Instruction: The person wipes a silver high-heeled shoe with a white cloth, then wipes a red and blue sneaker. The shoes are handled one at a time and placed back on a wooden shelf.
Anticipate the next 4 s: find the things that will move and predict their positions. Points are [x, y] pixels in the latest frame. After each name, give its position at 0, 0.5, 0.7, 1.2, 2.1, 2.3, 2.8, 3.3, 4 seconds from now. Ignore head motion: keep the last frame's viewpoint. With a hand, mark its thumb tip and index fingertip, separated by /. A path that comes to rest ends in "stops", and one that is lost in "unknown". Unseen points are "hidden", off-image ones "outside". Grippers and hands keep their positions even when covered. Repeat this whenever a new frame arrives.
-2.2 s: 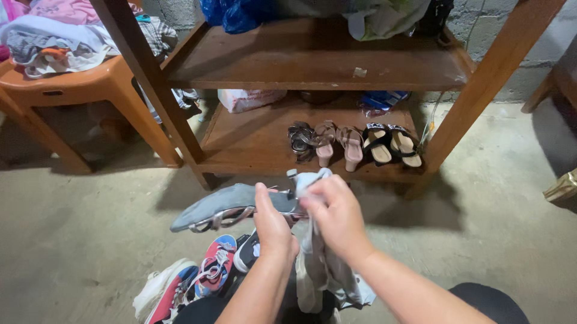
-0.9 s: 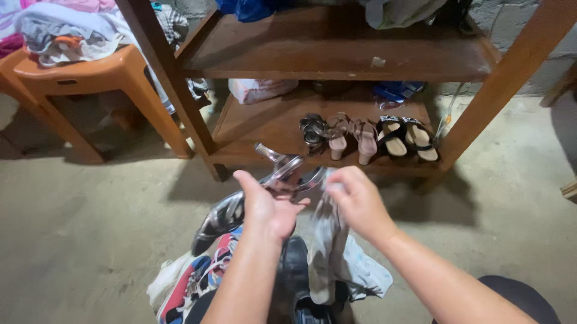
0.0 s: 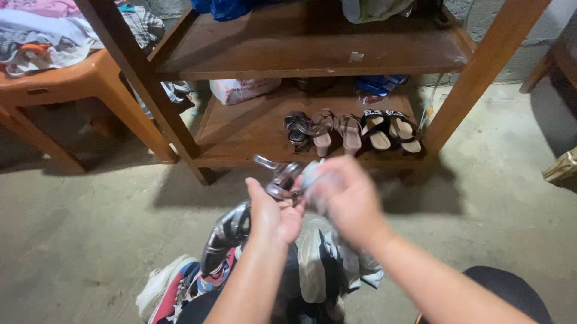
silver high-heeled sandal: [242, 221] [271, 184] [269, 181] [263, 182] [255, 184] [250, 188] [253, 181] [266, 181] [231, 183]
white cloth: [341, 241] [348, 217] [306, 222] [314, 235] [346, 212] [324, 209] [343, 248] [356, 250] [339, 255]
left hand: [247, 180]/[290, 174] [258, 178]/[281, 167] [263, 184]/[281, 174] [251, 171]/[279, 181] [270, 173]/[284, 172] [276, 173]/[294, 177] [277, 180]/[295, 184] [281, 173]/[301, 179] [261, 174]/[269, 169]
right hand: [318, 190]/[322, 177] [342, 174]/[335, 161] [304, 219]/[295, 209] [305, 206]/[304, 192] [348, 151]/[336, 152] [332, 172]/[323, 158] [307, 198]/[309, 187] [315, 189]/[318, 182] [310, 196]/[313, 193]

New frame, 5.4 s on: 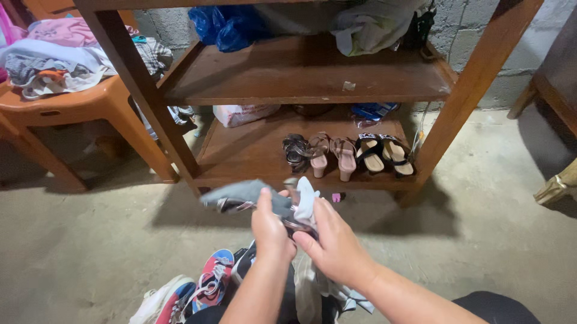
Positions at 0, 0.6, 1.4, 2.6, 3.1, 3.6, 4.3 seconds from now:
silver high-heeled sandal: [252, 198] [249, 198] [281, 168] [315, 160] [320, 165] [357, 185] [334, 199]
white cloth: [308, 225] [306, 230] [337, 254] [344, 256] [339, 251] [384, 225] [361, 245]
left hand: [264, 191]/[285, 193] [256, 191]/[287, 193] [318, 201]/[319, 208] [327, 223]/[312, 201] [316, 227]/[304, 200] [342, 236]/[335, 209] [326, 234]/[318, 203]
right hand: [297, 236]/[300, 200] [296, 239]/[295, 194] [334, 197]/[334, 189] [328, 201]/[322, 187] [330, 198]/[317, 185] [428, 143]/[422, 135] [353, 171]/[355, 164]

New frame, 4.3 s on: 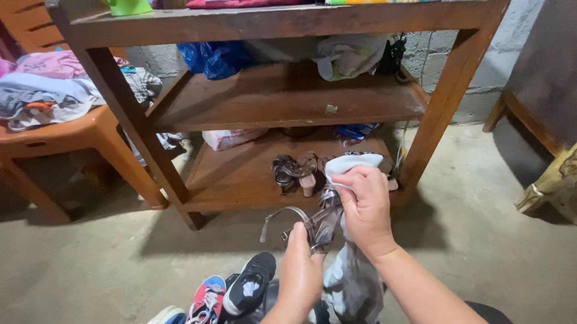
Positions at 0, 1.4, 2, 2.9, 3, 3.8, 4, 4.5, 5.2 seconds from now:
silver high-heeled sandal: [325, 216] [320, 174] [311, 189] [297, 255] [296, 255] [305, 232] [308, 241] [310, 247] [304, 253]
white cloth: [352, 261] [340, 280] [327, 288] [329, 287] [331, 287] [335, 270] [341, 275] [341, 275] [338, 283]
left hand: [319, 251]/[309, 221] [301, 223]/[292, 208] [284, 214]/[295, 212] [288, 229]/[296, 225] [288, 229]/[298, 227] [283, 219]/[288, 216] [288, 223]/[295, 221] [303, 241]/[297, 228] [293, 226]/[293, 227]
right hand: [340, 189]/[341, 182] [320, 215]/[314, 214] [305, 238]/[300, 229] [297, 244]/[296, 230] [296, 244]/[296, 234] [324, 209]/[316, 208] [328, 206]/[320, 204] [327, 210]/[318, 209] [316, 221]/[310, 221]

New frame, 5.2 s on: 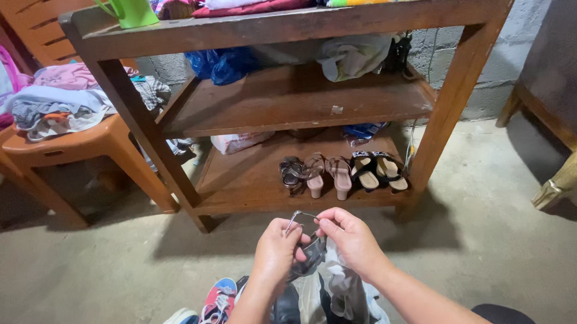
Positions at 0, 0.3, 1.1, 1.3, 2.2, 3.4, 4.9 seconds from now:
silver high-heeled sandal: [311, 254] [309, 256] [311, 256] [315, 244] [335, 246] [342, 245] [316, 255]
white cloth: [346, 283] [346, 287] [343, 287] [352, 280] [362, 272] [376, 263] [359, 272]
left hand: [299, 228]/[300, 228] [298, 225]/[300, 222] [285, 227]/[292, 225] [298, 224]/[300, 225] [326, 257]/[336, 248] [324, 246]/[324, 247] [312, 227]/[307, 218]
right hand: [323, 222]/[316, 222] [317, 226]/[314, 226] [320, 225]/[315, 225] [333, 209]/[327, 209] [354, 196]/[345, 197] [373, 186]/[362, 190] [344, 202]/[334, 210]

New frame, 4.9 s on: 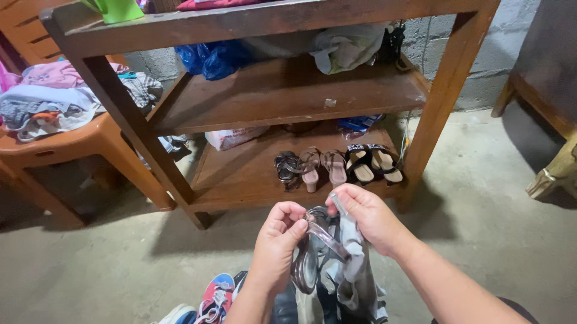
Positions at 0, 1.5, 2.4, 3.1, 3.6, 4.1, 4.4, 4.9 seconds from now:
silver high-heeled sandal: [312, 250] [318, 261] [321, 261] [329, 262] [334, 245] [352, 239] [338, 216] [322, 184]
white cloth: [355, 265] [353, 278] [358, 279] [361, 284] [361, 276] [364, 273] [360, 258] [344, 277]
left hand: [307, 222]/[302, 213] [303, 225]/[306, 217] [300, 231]/[305, 226] [307, 231]/[300, 232] [329, 231]/[327, 228] [335, 245]/[332, 245] [322, 228]/[329, 238] [300, 224]/[312, 221]
right hand: [340, 196]/[329, 205] [318, 222]/[316, 226] [322, 228]/[325, 229] [329, 230]/[332, 227] [331, 218]/[330, 216] [334, 209]/[333, 207] [347, 194]/[341, 184] [336, 203]/[330, 206]

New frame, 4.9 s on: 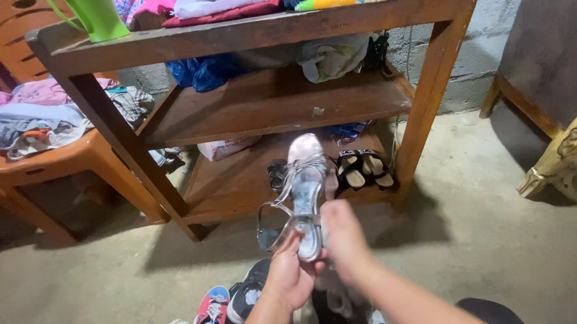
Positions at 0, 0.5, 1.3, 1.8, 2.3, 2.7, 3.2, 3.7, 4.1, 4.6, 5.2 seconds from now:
silver high-heeled sandal: [305, 193] [243, 203] [258, 173] [266, 170] [255, 169] [253, 202] stops
white cloth: [338, 283] [326, 266] [348, 219] [339, 218] [347, 225] [356, 225] [348, 302] [365, 275] [287, 297] [311, 279] [375, 233]
left hand: [293, 232]/[305, 228] [254, 219]/[256, 221] [265, 196]/[266, 197] [265, 195]/[267, 193] [258, 186]/[260, 188] [348, 196]/[345, 192] [457, 231]/[460, 206] [360, 252]/[361, 228] [248, 248]/[251, 239] [267, 236]/[269, 229] [243, 249]/[244, 243]
right hand: [327, 209]/[322, 213] [314, 206]/[308, 210] [356, 183]/[349, 188] [346, 195]/[341, 200] [362, 205]/[355, 211] [380, 184]/[366, 190] [435, 203]/[421, 201] [378, 207]/[372, 206] [273, 281]/[263, 262] [323, 249]/[313, 248] [372, 193]/[369, 178]

